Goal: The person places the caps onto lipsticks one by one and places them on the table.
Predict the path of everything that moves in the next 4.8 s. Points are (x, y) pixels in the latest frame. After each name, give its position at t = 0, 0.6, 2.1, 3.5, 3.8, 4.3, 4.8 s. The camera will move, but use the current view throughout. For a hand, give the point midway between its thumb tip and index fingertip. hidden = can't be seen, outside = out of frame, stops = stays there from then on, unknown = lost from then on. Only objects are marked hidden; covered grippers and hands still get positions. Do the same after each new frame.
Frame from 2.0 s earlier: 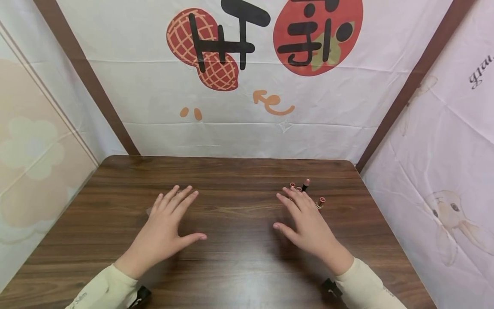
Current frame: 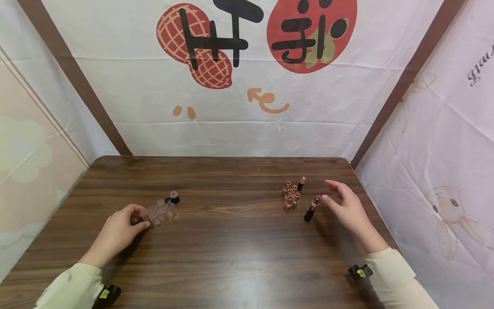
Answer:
clear pink lipstick cap: (144, 215) (141, 212) (192, 185) (230, 178) (233, 181) (236, 186) (239, 193)
rose-gold lipstick tube: (316, 201) (317, 201) (321, 192) (246, 198) (241, 200) stops
left hand: (138, 217) (132, 213) (187, 191) (223, 183) (226, 185) (228, 190) (230, 196)
right hand: (314, 189) (308, 200) (307, 198) (235, 204) (230, 206) stops

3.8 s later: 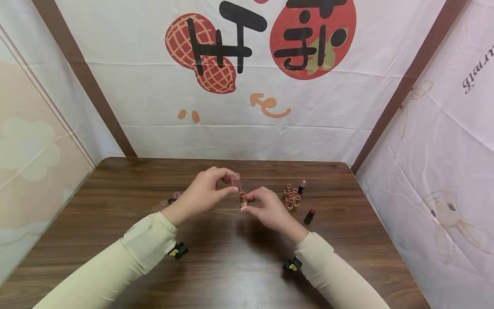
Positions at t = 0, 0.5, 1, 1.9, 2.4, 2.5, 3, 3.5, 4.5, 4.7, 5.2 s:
clear pink lipstick cap: (236, 182) (239, 187) (241, 193) (238, 193) (234, 187) (232, 186) (223, 185) (219, 187) stops
rose-gold lipstick tube: (243, 200) (241, 203) (241, 200) (238, 198) (233, 194) (231, 193) (222, 191) (219, 193) stops
left hand: (229, 186) (231, 191) (233, 197) (229, 198) (213, 205) (207, 207) (193, 217) (197, 225) (201, 235) (200, 235) (195, 230)
right hand: (232, 206) (229, 206) (230, 204) (226, 203) (221, 199) (219, 198) (211, 194) (208, 196) (207, 200) (208, 195) (217, 190)

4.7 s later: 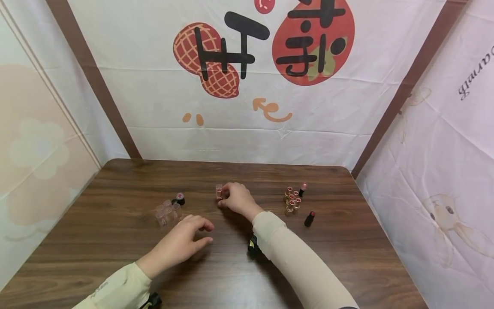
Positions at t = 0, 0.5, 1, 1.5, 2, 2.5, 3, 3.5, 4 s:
clear pink lipstick cap: (160, 216) (160, 216) (160, 216) (160, 216) (160, 216) (159, 213) (160, 212) (161, 208) (165, 205)
left hand: (203, 234) (198, 230) (191, 225) (173, 215) (153, 211) (152, 216) (152, 215) (153, 210) (159, 206)
right hand: (210, 196) (220, 191) (241, 194) (265, 197) (284, 200) (290, 201) (288, 205) stops

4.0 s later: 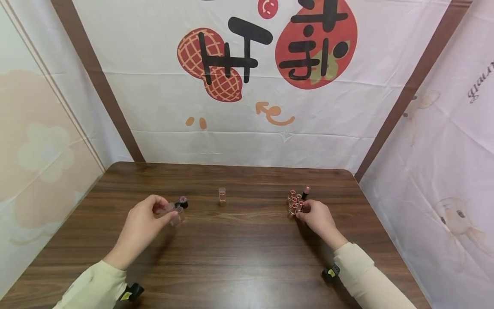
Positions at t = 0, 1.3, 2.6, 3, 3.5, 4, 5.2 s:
clear pink lipstick cap: (169, 208) (198, 196) (235, 195) (239, 198) (240, 199) (240, 200) (239, 189)
rose-gold lipstick tube: (298, 207) (282, 196) (242, 212) (241, 211) (242, 208) (243, 207) (239, 195)
left hand: (163, 209) (192, 200) (227, 197) (231, 201) (232, 202) (233, 205) (212, 210)
right hand: (289, 210) (271, 202) (231, 217) (229, 214) (230, 212) (230, 211) (227, 199)

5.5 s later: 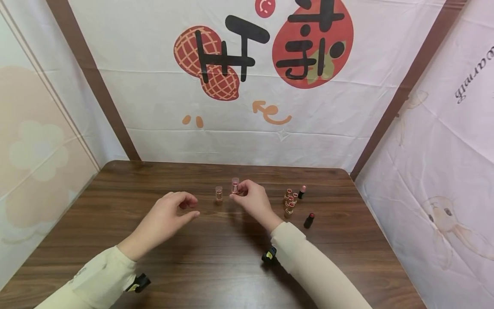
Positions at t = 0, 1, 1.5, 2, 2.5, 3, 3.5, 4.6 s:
left hand: (189, 209) (159, 204) (157, 205) (155, 205) (156, 201) (166, 194) (175, 194) (175, 196)
right hand: (224, 194) (222, 199) (222, 198) (228, 192) (249, 195) (277, 201) (295, 206) (299, 219)

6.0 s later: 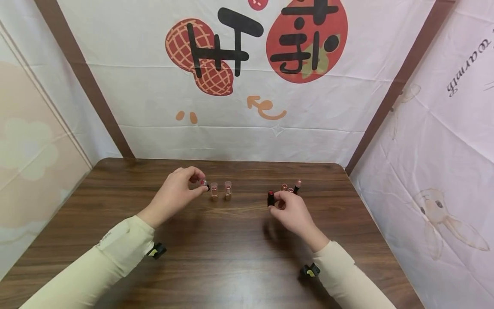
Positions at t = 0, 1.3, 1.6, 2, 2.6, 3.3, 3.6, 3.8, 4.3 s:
black lipstick cap with pink top: (206, 185) (227, 187) (229, 189) (229, 189) (232, 188) (237, 182) (239, 181) stops
black tube of red lipstick: (271, 199) (230, 199) (229, 199) (230, 198) (232, 196) (237, 190) stops
left hand: (195, 184) (219, 186) (220, 189) (221, 189) (225, 188) (219, 186) (208, 186) (199, 185) (178, 180)
right hand: (260, 204) (219, 203) (217, 202) (218, 201) (220, 198) (226, 194) (228, 192) stops

